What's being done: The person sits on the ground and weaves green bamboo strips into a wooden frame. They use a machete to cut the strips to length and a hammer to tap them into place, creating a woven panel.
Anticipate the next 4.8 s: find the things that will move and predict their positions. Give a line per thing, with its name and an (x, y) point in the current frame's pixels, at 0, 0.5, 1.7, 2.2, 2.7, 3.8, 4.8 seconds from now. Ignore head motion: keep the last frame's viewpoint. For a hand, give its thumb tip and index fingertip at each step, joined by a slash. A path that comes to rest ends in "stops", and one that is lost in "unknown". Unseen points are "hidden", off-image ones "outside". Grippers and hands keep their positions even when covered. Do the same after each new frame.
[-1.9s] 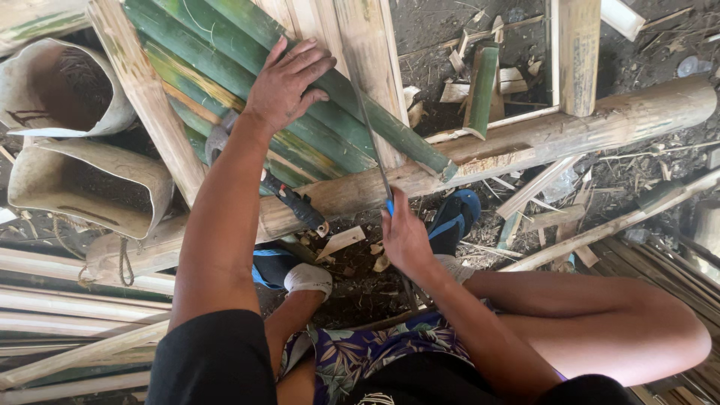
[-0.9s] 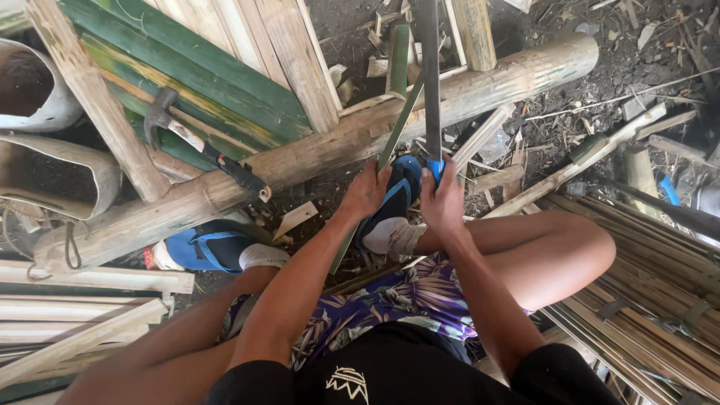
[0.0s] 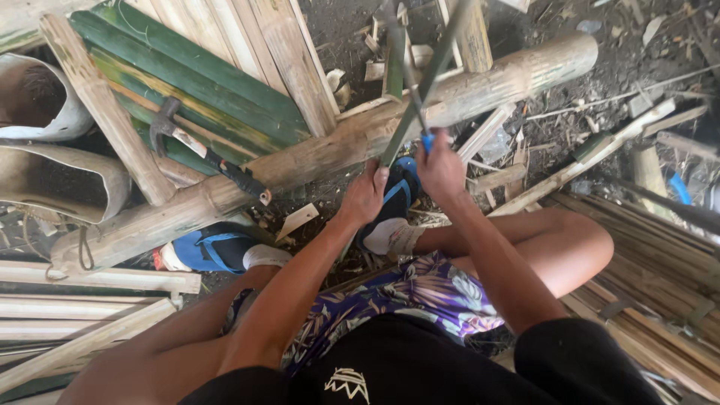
blue-handled machete: (412, 84) (425, 90) (391, 100) (392, 105) (392, 100) (358, 58) (371, 76)
green bamboo strip: (399, 135) (339, 147) (342, 147) (331, 138) (321, 135) (202, 57) (183, 46)
left hand: (383, 170)/(382, 165) (361, 144)/(362, 121) (377, 134)/(376, 123) (370, 130)/(367, 127) (361, 126)/(369, 118) (213, 72)/(203, 39) (73, 198)/(77, 197)
right hand: (419, 145)/(434, 135) (432, 153)/(444, 150) (415, 149)/(428, 140) (417, 149)/(428, 143) (416, 154)/(429, 145) (353, 98)/(355, 74) (201, 94)/(196, 60)

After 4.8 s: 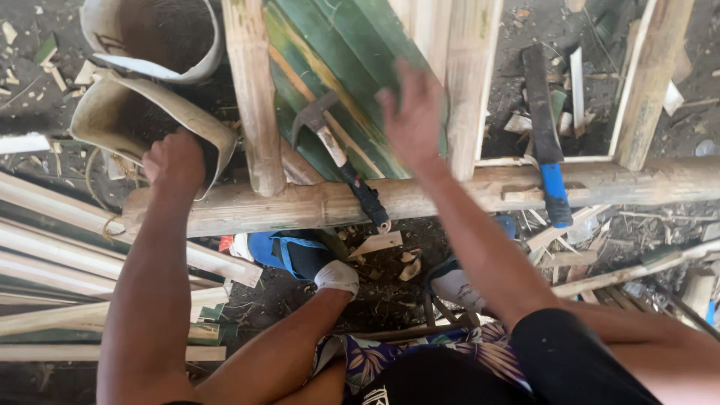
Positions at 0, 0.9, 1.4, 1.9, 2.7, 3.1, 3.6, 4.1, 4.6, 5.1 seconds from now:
claw hammer: (342, 161) (463, 212) (501, 199) (469, 182) (468, 169) (479, 173) (462, 177) (463, 175) (467, 175) (403, 61)
green bamboo strip: (388, 51) (399, 59) (401, 81) (402, 75) (399, 72) (396, 69) (381, 53) stops
left hand: (188, 153)/(189, 151) (192, 152)/(184, 151) (426, 117)/(429, 121) (432, 127)/(431, 122) (421, 114)/(441, 94) (421, 112)/(439, 90) (273, 113)/(274, 101) (196, 157)/(199, 155) (190, 163)/(191, 157) (230, 28)/(226, 18)
right hand: (378, 104)/(393, 70) (460, 237)/(467, 217) (499, 222)/(490, 212) (472, 196)/(476, 191) (469, 189)/(470, 183) (474, 187)/(472, 178) (459, 194)/(464, 192) (459, 192)/(465, 193) (462, 192)/(469, 193) (407, 85)/(409, 77)

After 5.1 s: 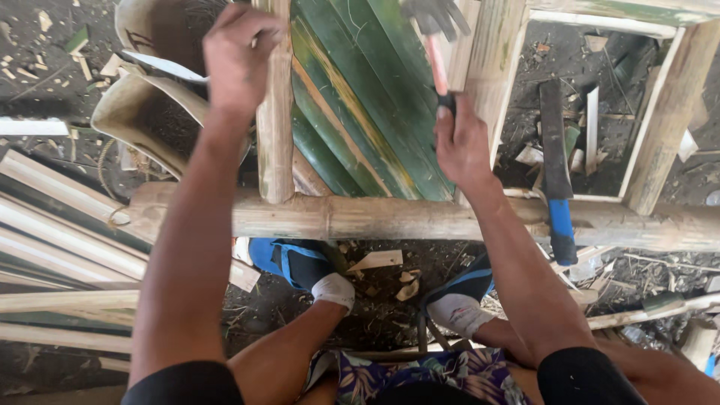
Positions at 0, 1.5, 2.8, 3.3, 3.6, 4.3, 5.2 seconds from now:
blue-handled machete: (555, 169) (555, 169) (555, 169) (555, 169) (555, 169) (555, 169) (605, 190)
claw hammer: (442, 88) (453, 34) (433, 53) (417, 194) (389, 193) stops
green bamboo strip: hidden hidden hidden hidden hidden (661, 190) (510, 255)
left hand: (279, 35)/(278, 25) (383, 54)/(381, 19) (386, 85)/(400, 59) (384, 101)/(386, 87) (436, 219)/(451, 200) (489, 207)/(543, 194) (512, 266)/(502, 243)
right hand: (443, 111)/(445, 104) (452, 50)/(456, 45) (442, 64)/(450, 65) (470, 219)/(477, 207) (601, 248)/(610, 260) (608, 254)/(629, 241) (576, 258)/(594, 251)

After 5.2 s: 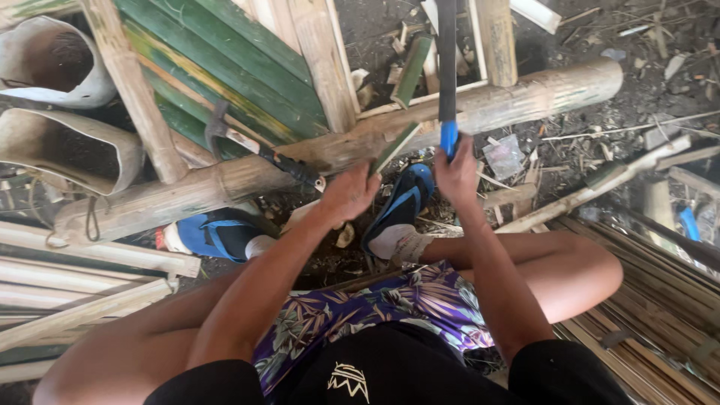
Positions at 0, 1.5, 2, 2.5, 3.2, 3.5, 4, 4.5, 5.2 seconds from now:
blue-handled machete: (448, 79) (416, 130) (398, 66) (338, 5) (331, 22) (345, 32) (322, 87) (318, 86) (337, 131)
green bamboo strip: (377, 166) (387, 173) (332, 104) (265, 7) (262, 10) (269, 11) (269, 14) (268, 15) (274, 14)
left hand: (378, 174)/(371, 160) (391, 183)/(380, 173) (333, 106)/(322, 98) (278, 37)/outside (267, 35)/outside (266, 30)/outside stops
right hand: (440, 148)/(454, 136) (429, 166)/(444, 159) (383, 136)/(394, 132) (321, 42)/(330, 36) (316, 51)/(328, 51) (335, 79)/(341, 61) (326, 139)/(335, 125) (325, 142)/(332, 125) (343, 186)/(353, 169)

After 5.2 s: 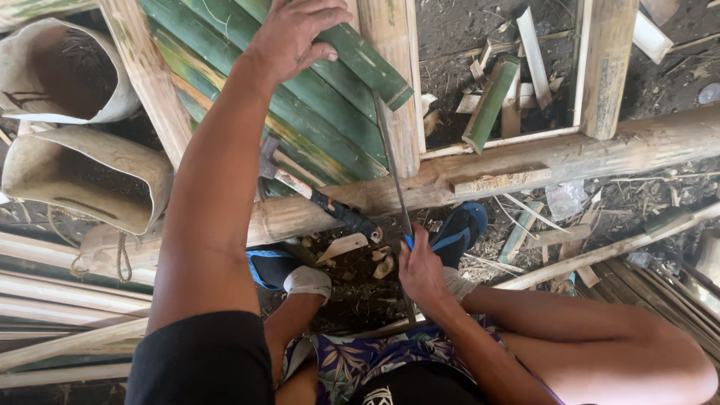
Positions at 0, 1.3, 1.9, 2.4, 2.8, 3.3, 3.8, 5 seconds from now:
blue-handled machete: (394, 169) (474, 122) (506, 125) (513, 125) (547, 138) (515, 99) (543, 122) (496, 127)
green bamboo strip: (343, 43) (470, 224) (491, 222) (456, 208) (468, 198) (464, 198) (460, 198) (452, 199)
left hand: (333, 58)/(347, 17) (467, 234)/(458, 225) (476, 244)/(465, 227) (451, 222)/(450, 197) (464, 208)/(461, 198) (453, 215)/(455, 205) (462, 194)/(461, 178) (462, 205)/(461, 194)
right hand: (402, 244)/(414, 225) (500, 223)/(518, 209) (529, 221)/(549, 209) (527, 224)/(539, 219) (565, 264)/(586, 248) (536, 233)/(562, 219) (575, 260)/(600, 243) (525, 239)/(542, 226)

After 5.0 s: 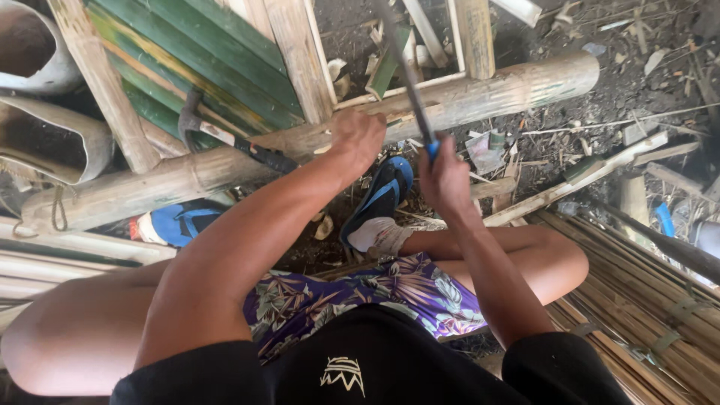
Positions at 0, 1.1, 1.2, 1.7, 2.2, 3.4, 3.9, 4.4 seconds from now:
blue-handled machete: (411, 90) (424, 71) (398, 103) (394, 86) (410, 42) stops
green bamboo strip: (360, 130) (354, 130) (354, 127) (346, 130) (223, 86) outside (224, 18) (224, 18)
left hand: (370, 137)/(370, 129) (364, 131)/(363, 122) (361, 132)/(362, 122) (356, 134)/(360, 129) (245, 161)/(243, 123) (128, 137)/(128, 138) (102, 148)/(108, 147) (101, 154)/(110, 154)
right hand: (422, 153)/(436, 142) (423, 143)/(437, 131) (415, 146)/(431, 137) (416, 150)/(431, 143) (298, 157)/(281, 119) (243, 77)/(254, 50) (246, 91)/(262, 73) (268, 105)/(283, 89)

